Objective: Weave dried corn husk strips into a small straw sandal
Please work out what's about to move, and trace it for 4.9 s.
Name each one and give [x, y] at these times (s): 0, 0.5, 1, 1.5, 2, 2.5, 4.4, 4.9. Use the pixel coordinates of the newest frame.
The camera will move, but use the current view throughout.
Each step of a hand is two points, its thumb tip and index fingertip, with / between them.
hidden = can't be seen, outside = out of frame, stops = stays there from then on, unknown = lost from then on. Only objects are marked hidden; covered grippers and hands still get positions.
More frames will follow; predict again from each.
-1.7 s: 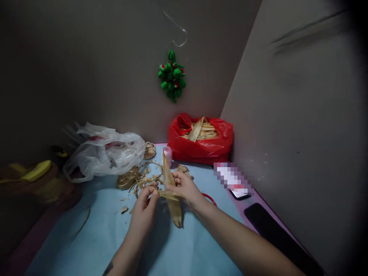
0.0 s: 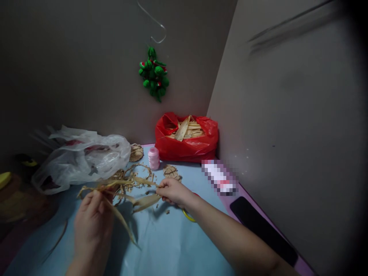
braided corn husk cord: [102, 192] [102, 190] [101, 189] [140, 195] [137, 194] [142, 191] hidden [138, 197]
wide dried corn husk: [147, 197] [162, 198] [199, 121] [198, 125] stops
red and yellow scissors: [189, 211] [189, 211] [189, 211] [189, 211] [189, 211] [189, 211] [184, 197] [195, 202]
right hand: [156, 193]/[159, 193] [158, 184]/[161, 184] [188, 116]/[192, 126] [156, 215]/[155, 208] [160, 224]/[159, 212] [166, 222]/[164, 215] [183, 198]/[183, 198] [189, 205]/[192, 204]

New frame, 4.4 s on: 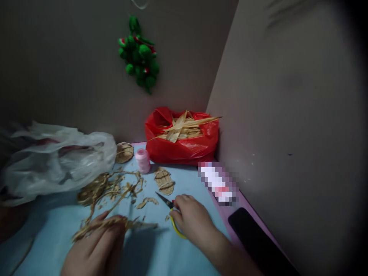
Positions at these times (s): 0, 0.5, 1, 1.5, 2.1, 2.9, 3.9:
braided corn husk cord: hidden [114, 215] [117, 218] [123, 217] [121, 223] [106, 160] [111, 164]
red and yellow scissors: [174, 210] [184, 223] [162, 241] [169, 227] [122, 246] stops
right hand: [174, 210]/[173, 210] [179, 221]/[183, 219] [163, 241]/[168, 229] [168, 224]/[173, 227] [125, 228]/[118, 228] [112, 158]/[110, 158] [155, 147]/[161, 152]

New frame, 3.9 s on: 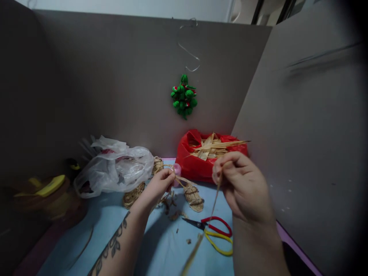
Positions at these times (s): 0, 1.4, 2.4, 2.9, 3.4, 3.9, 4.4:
braided corn husk cord: [172, 172] [165, 169] [171, 170] [170, 168] [171, 168] [170, 167] [170, 171]
left hand: [178, 174]/[174, 181] [171, 171]/[168, 179] [174, 173]/[171, 179] [173, 169]/[171, 177] stops
right hand: [220, 162]/[221, 166] [177, 174]/[171, 167] [178, 173]/[179, 174] [177, 173]/[178, 172] [178, 173]/[178, 173] [181, 171]/[180, 167] [176, 177]/[174, 182]

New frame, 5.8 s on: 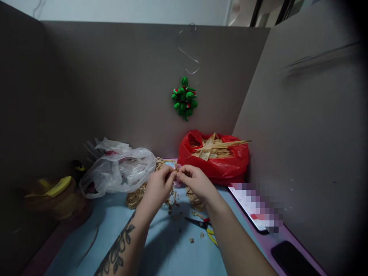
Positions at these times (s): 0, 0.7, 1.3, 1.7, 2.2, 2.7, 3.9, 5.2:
braided corn husk cord: [174, 171] [177, 169] [177, 168] [176, 170] [174, 170] [167, 171] [180, 167] [177, 170]
left hand: [176, 173]/[176, 179] [179, 174]/[182, 177] [177, 172]/[181, 168] [178, 173]/[178, 178] [174, 171]/[174, 177] [168, 167]/[167, 172] [180, 180]/[188, 174] [180, 172]/[176, 178]
right hand: [176, 173]/[180, 177] [182, 169]/[182, 174] [179, 167]/[181, 172] [178, 170]/[180, 174] [178, 173]/[178, 175] [171, 175]/[166, 172] [182, 168]/[183, 172] [181, 172]/[181, 174]

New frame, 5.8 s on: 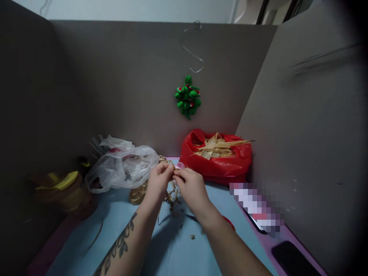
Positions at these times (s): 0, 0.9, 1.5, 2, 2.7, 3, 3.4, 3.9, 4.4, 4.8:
braided corn husk cord: [173, 173] [179, 170] [184, 166] [177, 170] [178, 169] [178, 170] [181, 168] [179, 168] [181, 167] [183, 169]
wide dried corn husk: [230, 144] [230, 144] [230, 144] [230, 144] [230, 144] [230, 144] [230, 144] [217, 124] [192, 176] [191, 178]
left hand: [174, 167]/[172, 171] [179, 172]/[182, 173] [184, 183]/[189, 174] [180, 175]/[182, 178] [181, 169]/[179, 176] [180, 169]/[178, 176] [181, 168]/[179, 175] [180, 166]/[179, 173] [184, 165]/[184, 173] [186, 168]/[186, 174]
right hand: [175, 176]/[169, 176] [183, 171]/[182, 174] [185, 167]/[188, 171] [179, 171]/[180, 175] [184, 168]/[184, 171] [193, 162]/[193, 164] [229, 136]/[226, 138] [226, 131]/[225, 133] [191, 173]/[195, 174] [190, 175]/[192, 173]

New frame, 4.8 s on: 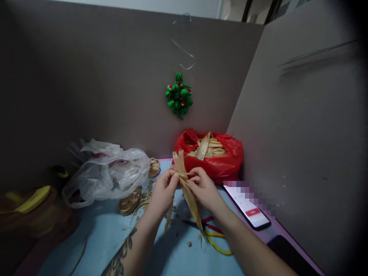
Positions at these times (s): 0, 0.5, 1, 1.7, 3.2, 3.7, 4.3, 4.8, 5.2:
braided corn husk cord: [177, 175] [179, 176] [178, 176] [179, 177] [190, 183] [174, 175] [175, 175] [190, 187] [191, 188]
wide dried corn husk: [187, 188] [189, 196] [190, 191] [194, 201] [198, 189] [200, 116] [194, 143] stops
narrow corn husk strip: hidden hidden hidden hidden hidden hidden [192, 195] [199, 212] [198, 214]
left hand: [181, 174]/[181, 180] [182, 176]/[181, 183] [182, 177]/[181, 183] [184, 177]/[182, 184] [196, 192]/[197, 200] [176, 172]/[176, 181] [181, 176]/[181, 184] [197, 192]/[192, 199] [195, 192]/[193, 199]
right hand: [184, 181]/[186, 178] [184, 182]/[183, 181] [187, 181]/[189, 181] [187, 187]/[183, 182] [197, 179]/[198, 181] [212, 121]/[211, 122] [181, 188]/[182, 188] [201, 178]/[196, 170] [202, 178]/[201, 175]

